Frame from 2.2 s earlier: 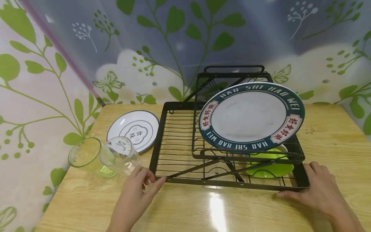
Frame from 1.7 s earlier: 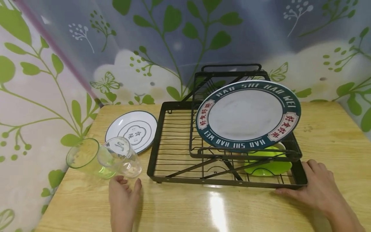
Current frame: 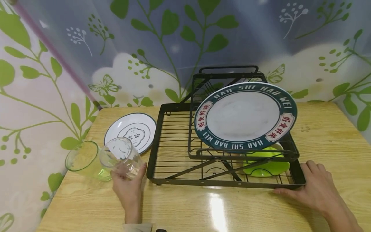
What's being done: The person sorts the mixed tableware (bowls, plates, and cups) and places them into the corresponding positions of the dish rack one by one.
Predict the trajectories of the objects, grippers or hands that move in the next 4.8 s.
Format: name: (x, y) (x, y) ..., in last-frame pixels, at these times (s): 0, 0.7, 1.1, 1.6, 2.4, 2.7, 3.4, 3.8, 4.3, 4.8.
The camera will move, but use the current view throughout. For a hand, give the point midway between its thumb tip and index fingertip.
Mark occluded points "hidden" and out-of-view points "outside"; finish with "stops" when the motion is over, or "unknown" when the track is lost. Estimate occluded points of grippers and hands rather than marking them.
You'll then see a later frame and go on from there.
clear textured glass: (122, 159) (120, 152) (127, 146) (143, 144) (152, 141) (154, 140) (170, 135) (171, 134) (169, 132) (167, 133)
left hand: (137, 161) (137, 157) (143, 153) (155, 152) (150, 146) (152, 145) (168, 138) (169, 136) (166, 136) (166, 133)

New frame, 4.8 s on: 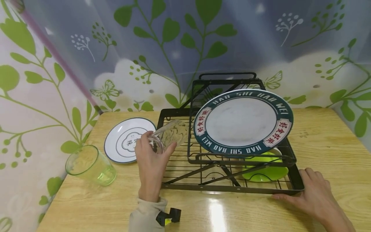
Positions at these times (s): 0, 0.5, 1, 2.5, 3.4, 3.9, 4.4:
clear textured glass: (166, 137) (167, 139) (171, 134) (177, 125) stops
left hand: (166, 137) (166, 136) (169, 128) (177, 116) (174, 120) (156, 132) (136, 145)

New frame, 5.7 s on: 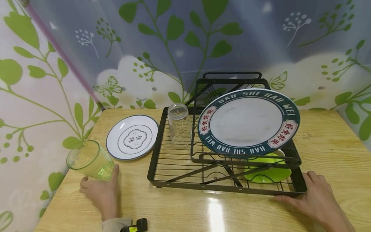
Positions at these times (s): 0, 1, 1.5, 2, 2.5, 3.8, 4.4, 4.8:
green translucent glass: (92, 161) (96, 158) (98, 158) (104, 157) (112, 154) (134, 154) (141, 153) (150, 159)
left hand: (107, 169) (115, 161) (118, 162) (119, 162) (121, 160) (136, 160) (141, 161) (145, 164)

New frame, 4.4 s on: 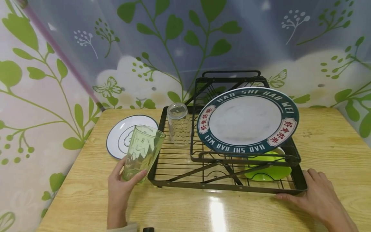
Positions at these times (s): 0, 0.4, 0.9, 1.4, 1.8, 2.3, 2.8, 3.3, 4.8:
green translucent glass: (141, 153) (150, 159) (155, 161) (159, 160) (162, 156) (168, 154) (172, 151) (175, 149) (175, 147)
left hand: (142, 161) (145, 164) (147, 165) (150, 159) (156, 152) (168, 145) (171, 140) (175, 139) (176, 137)

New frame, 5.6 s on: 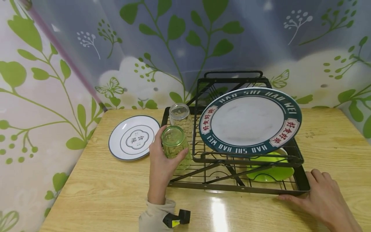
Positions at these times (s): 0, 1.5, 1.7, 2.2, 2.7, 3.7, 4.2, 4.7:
small white plate with a thin blue rim: (135, 138) (135, 138) (135, 138) (134, 137) (133, 137) (131, 130) (131, 127) (132, 125)
left hand: (178, 137) (143, 155) (141, 154) (139, 152) (137, 150) (133, 144) (132, 141) (132, 140)

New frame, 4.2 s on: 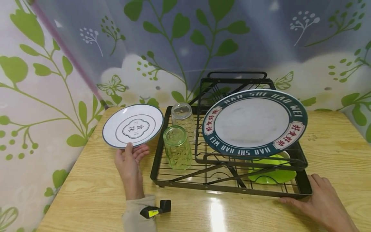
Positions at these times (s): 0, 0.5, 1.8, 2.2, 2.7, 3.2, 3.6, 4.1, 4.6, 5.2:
small white plate with a thin blue rim: (133, 126) (134, 124) (137, 112) (143, 108) (146, 101) (146, 91) (154, 86) (153, 81) (163, 81) (196, 87)
left hand: (134, 140) (134, 138) (135, 134) (142, 132) (147, 131) (149, 128) (155, 127) (155, 128) (160, 130) (174, 130)

